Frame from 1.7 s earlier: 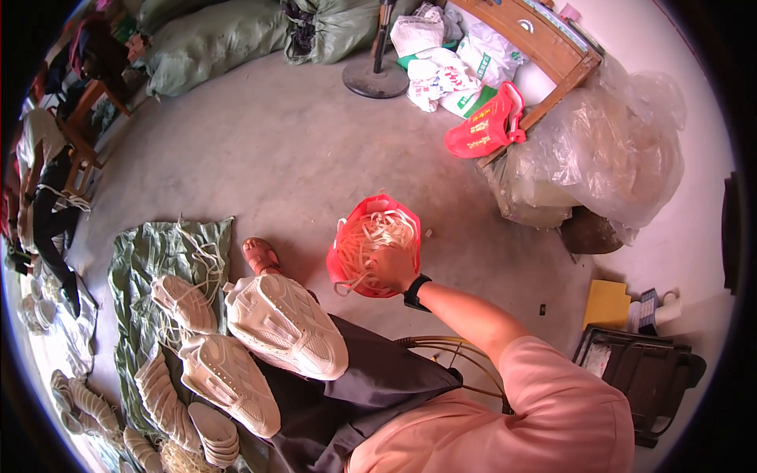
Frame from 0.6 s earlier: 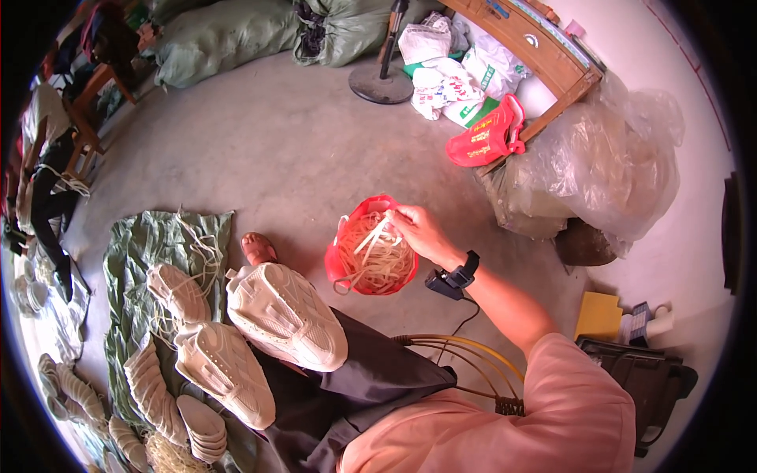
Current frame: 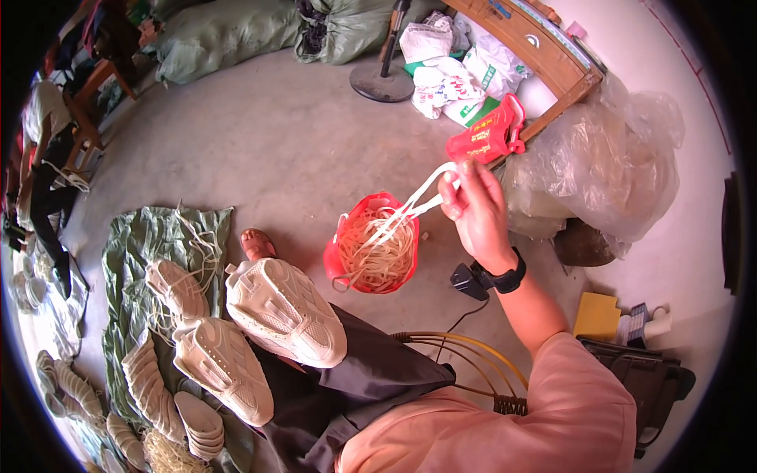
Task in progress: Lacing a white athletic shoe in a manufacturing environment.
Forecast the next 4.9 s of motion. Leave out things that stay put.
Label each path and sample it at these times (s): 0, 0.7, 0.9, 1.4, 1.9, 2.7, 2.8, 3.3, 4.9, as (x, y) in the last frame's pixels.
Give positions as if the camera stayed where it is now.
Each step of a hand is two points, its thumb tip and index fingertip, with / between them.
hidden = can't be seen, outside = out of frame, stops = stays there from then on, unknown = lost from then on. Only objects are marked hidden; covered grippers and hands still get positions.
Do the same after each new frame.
white flat shoelaces: (414, 206) (432, 253) (413, 286) (365, 287) (338, 291) (379, 270) (397, 246) (426, 243) (248, 424)
right hand: (469, 160)/(455, 175) (475, 242)/(459, 254) (440, 280)/(432, 285) (415, 273)/(412, 263) (414, 232)/(412, 231) (505, 155)/(485, 162) (532, 144)/(509, 147) (560, 139)/(546, 136) (413, 365)/(412, 365)

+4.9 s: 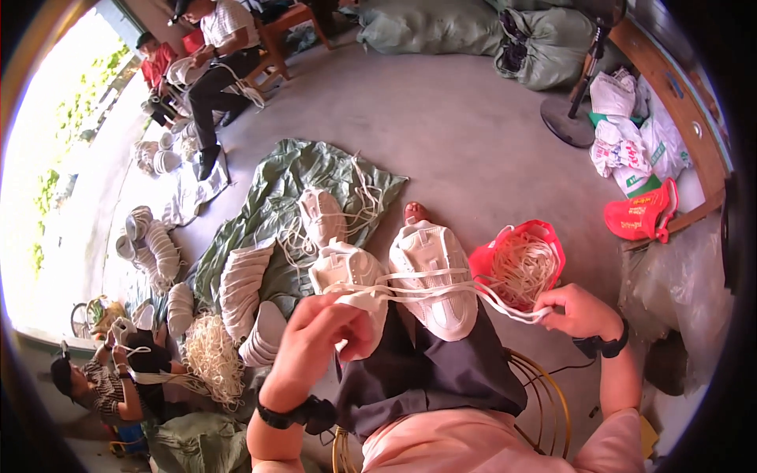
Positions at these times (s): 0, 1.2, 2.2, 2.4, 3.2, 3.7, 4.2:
white flat shoelaces: (432, 290) (575, 411) (605, 365) (621, 354) (599, 370) (623, 340) (584, 388)
left hand: (354, 302)/(370, 328) (514, 433)/(521, 432) (418, 416)/(460, 419) (400, 417)/(446, 420) (492, 398)/(503, 403) (561, 382)/(568, 375) (544, 441)/(543, 436)
right hand: (548, 315)/(546, 317) (668, 374)/(653, 361) (711, 254)/(699, 247) (727, 259)/(718, 246) (702, 286)/(681, 260) (681, 356)/(669, 303) (691, 352)/(684, 299)

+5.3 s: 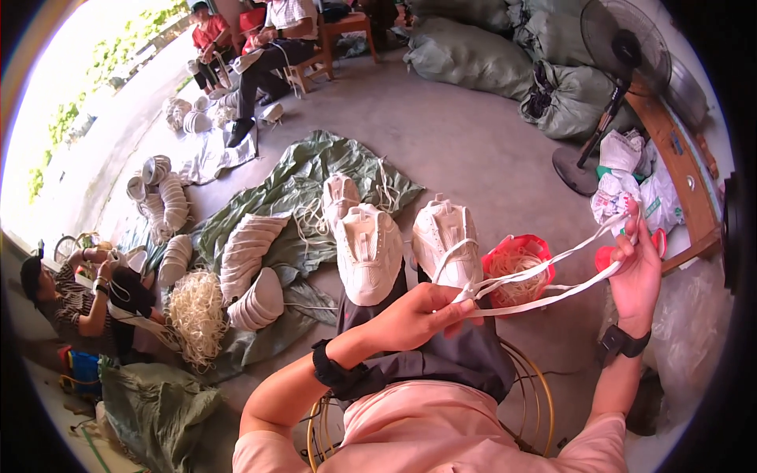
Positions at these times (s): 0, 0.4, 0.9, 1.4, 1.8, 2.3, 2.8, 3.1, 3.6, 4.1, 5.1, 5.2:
white flat shoelaces: (538, 272) (544, 245) (561, 249) (577, 256) (565, 259) (554, 260) (533, 258) (521, 261) (510, 264) (511, 266) (428, 304) (430, 320)
left hand: (477, 296)/(480, 321) (486, 244)/(507, 259) (529, 260)/(537, 273) (538, 280)/(540, 296) (512, 285)/(513, 304) (490, 282)/(489, 300) (450, 275)/(447, 295) (433, 279)/(431, 298) (414, 278)/(413, 300) (414, 290)/(410, 309) (144, 318)/(176, 322) (127, 351)/(157, 351)
right hand: (648, 221)/(634, 197) (612, 212)/(590, 194) (624, 208)/(600, 184) (651, 197)/(637, 167) (655, 195)/(650, 177) (650, 201)/(647, 188) (640, 205)/(636, 198) (642, 207)/(637, 198) (640, 208)/(636, 198) (642, 206)/(639, 191) (585, 246)/(575, 255) (574, 262)/(566, 269)

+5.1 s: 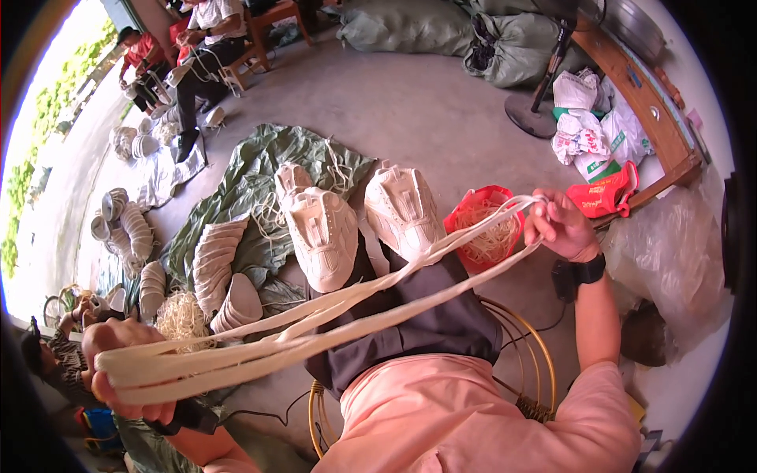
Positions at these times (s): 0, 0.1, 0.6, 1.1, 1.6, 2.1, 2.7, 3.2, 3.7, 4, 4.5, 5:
white flat shoelaces: (343, 310) (346, 329) (380, 339) (409, 313) (429, 296) (423, 292) stops
left hand: (90, 361)/(118, 359) (83, 393)/(107, 389) (302, 381)/(298, 387) (400, 326)/(381, 347) (426, 297)/(413, 318) (415, 294)/(404, 317) (434, 284)/(423, 308) (427, 273)/(424, 299) (418, 274)/(416, 300) stops
right hand: (558, 200)/(547, 212) (546, 220)/(539, 229) (489, 284)/(476, 269) (436, 303)/(412, 270) (447, 297)/(434, 291) (445, 288)/(441, 292) (436, 300)/(426, 303) (442, 284)/(437, 295) (437, 287)/(439, 294) (435, 290)/(443, 297) stops

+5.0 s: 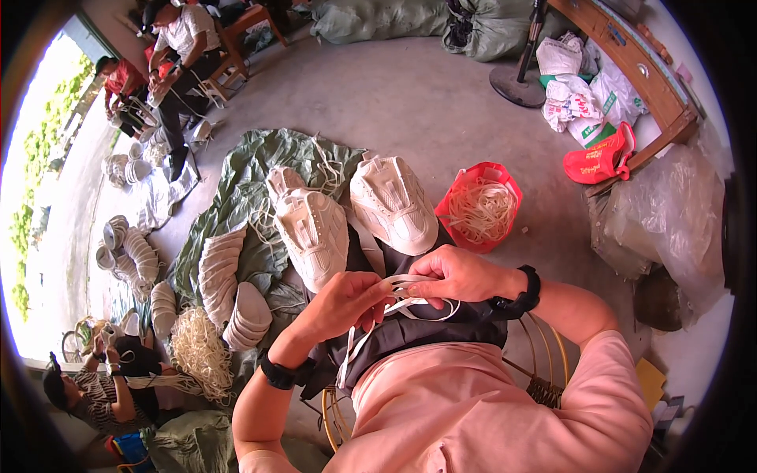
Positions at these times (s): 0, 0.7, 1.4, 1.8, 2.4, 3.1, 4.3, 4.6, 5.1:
left hand: (393, 282)/(393, 304) (395, 278)/(392, 303) (393, 284)/(392, 296) (394, 280)/(396, 292) (391, 277)/(395, 289) (401, 282)/(400, 293) (401, 282)/(398, 295) (403, 285)/(399, 294) (364, 286)/(362, 301)
right hand: (413, 290)/(423, 299) (411, 291)/(423, 296) (414, 287)/(421, 294) (411, 286)/(422, 294) (413, 289)/(426, 295) (407, 290)/(419, 295) (408, 290)/(425, 298) (410, 288)/(418, 299) (433, 256)/(428, 274)

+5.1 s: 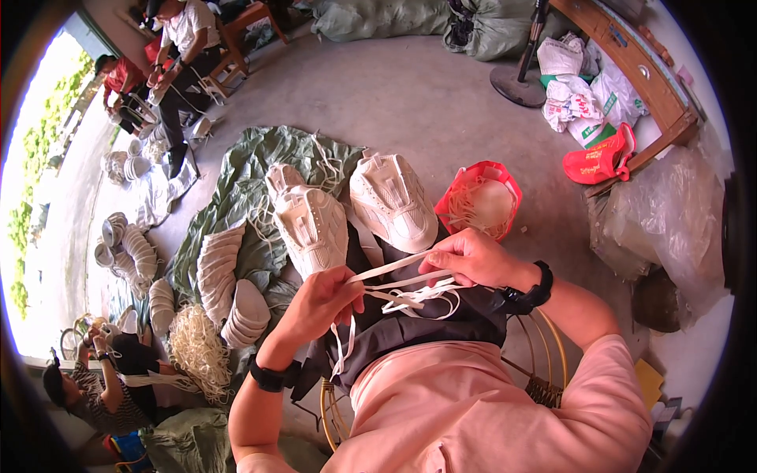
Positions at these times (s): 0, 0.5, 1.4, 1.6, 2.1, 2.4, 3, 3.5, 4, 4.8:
white flat shoelaces: (400, 286) (398, 283) (385, 295) (387, 291) (381, 288) (381, 280) (386, 290) (392, 302) (401, 297) (400, 294)
left hand: (364, 283)/(361, 298) (291, 297)/(296, 312) (275, 308)/(282, 321) (249, 296)/(261, 303) (216, 309)/(224, 316) (198, 316)/(205, 323) (222, 342)/(230, 350) (248, 351)/(256, 360) (258, 350)/(263, 358) (253, 356)/(262, 364)
right hand: (433, 253)/(428, 271) (478, 210)/(472, 231) (498, 209)/(497, 224) (499, 208)/(506, 224) (528, 187)/(537, 206) (553, 174)/(559, 195) (555, 192)/(547, 193) (525, 227)/(518, 224) (519, 223)/(511, 225) (510, 222)/(504, 231)

